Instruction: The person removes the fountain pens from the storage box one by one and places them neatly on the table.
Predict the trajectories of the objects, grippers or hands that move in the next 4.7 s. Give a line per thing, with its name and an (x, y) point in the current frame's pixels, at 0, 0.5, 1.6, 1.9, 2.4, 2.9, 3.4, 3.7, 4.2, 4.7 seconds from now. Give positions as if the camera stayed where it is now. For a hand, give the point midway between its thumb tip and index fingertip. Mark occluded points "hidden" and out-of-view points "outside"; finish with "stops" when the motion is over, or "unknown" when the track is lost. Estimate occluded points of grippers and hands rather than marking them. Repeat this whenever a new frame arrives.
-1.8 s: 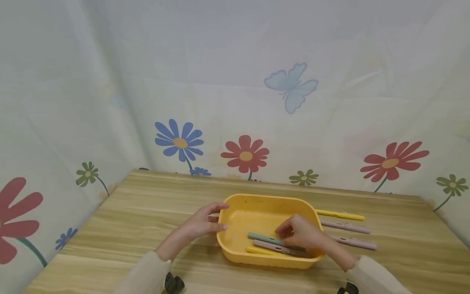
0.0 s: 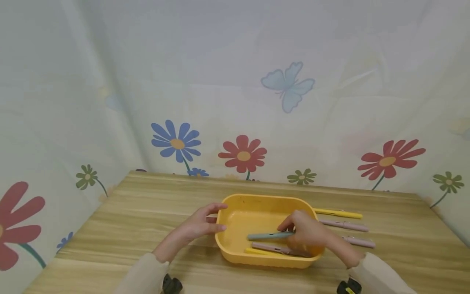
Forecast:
teal fountain pen: (276, 236) (277, 232) (308, 229) (329, 229) (355, 234) (365, 244) (363, 252) (358, 256) (355, 256) (354, 257)
right hand: (278, 232) (280, 228) (310, 225) (330, 225) (356, 231) (365, 241) (364, 249) (360, 252) (352, 253) (347, 255)

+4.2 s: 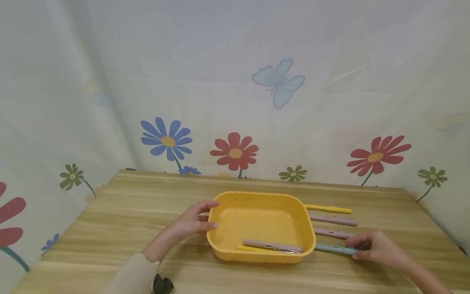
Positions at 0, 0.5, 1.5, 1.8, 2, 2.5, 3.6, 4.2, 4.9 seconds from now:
teal fountain pen: (342, 250) (340, 250) (331, 245) stops
right hand: (341, 248) (337, 249) (338, 241) (334, 230) (327, 223) (296, 220) (266, 238) (267, 241) (267, 236)

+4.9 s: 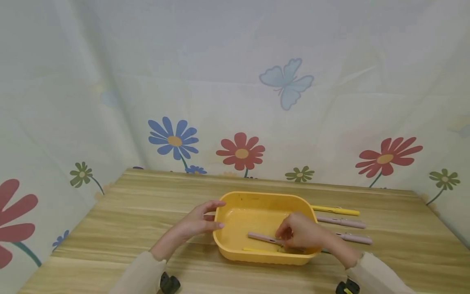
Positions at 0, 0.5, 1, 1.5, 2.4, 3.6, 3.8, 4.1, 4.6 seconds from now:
pale pink fountain pen: (276, 242) (272, 242) (272, 235) (271, 238) (278, 230) (318, 231) (326, 235) (341, 238) (358, 254)
right hand: (274, 237) (271, 234) (270, 231) (270, 235) (278, 226) (317, 227) (326, 231) (340, 237) (358, 251)

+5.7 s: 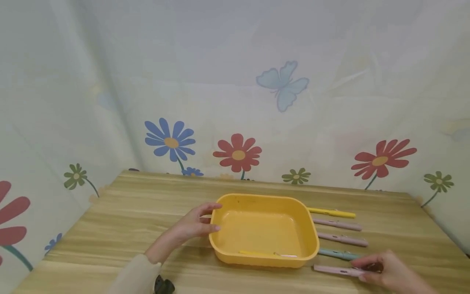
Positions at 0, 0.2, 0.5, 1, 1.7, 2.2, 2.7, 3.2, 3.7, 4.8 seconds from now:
pale pink fountain pen: (348, 272) (349, 272) (348, 274) (343, 271) (341, 273) (335, 274) stops
right hand: (348, 268) (347, 270) (345, 271) (343, 270) (340, 271) (338, 246) (282, 236) (266, 247) (262, 249) (271, 242)

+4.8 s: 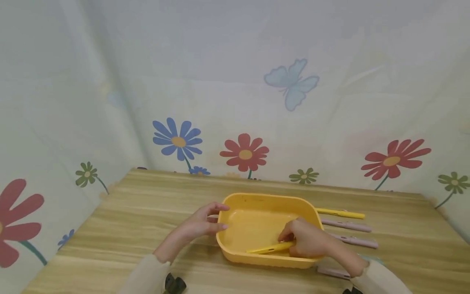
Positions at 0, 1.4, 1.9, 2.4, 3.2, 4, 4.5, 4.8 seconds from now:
yellow fountain pen: (278, 247) (304, 234) (329, 237) (355, 259) (367, 286) (352, 291) hidden hidden
right hand: (278, 243) (304, 230) (331, 235) (356, 255) (373, 281) (364, 290) (359, 293) (357, 293)

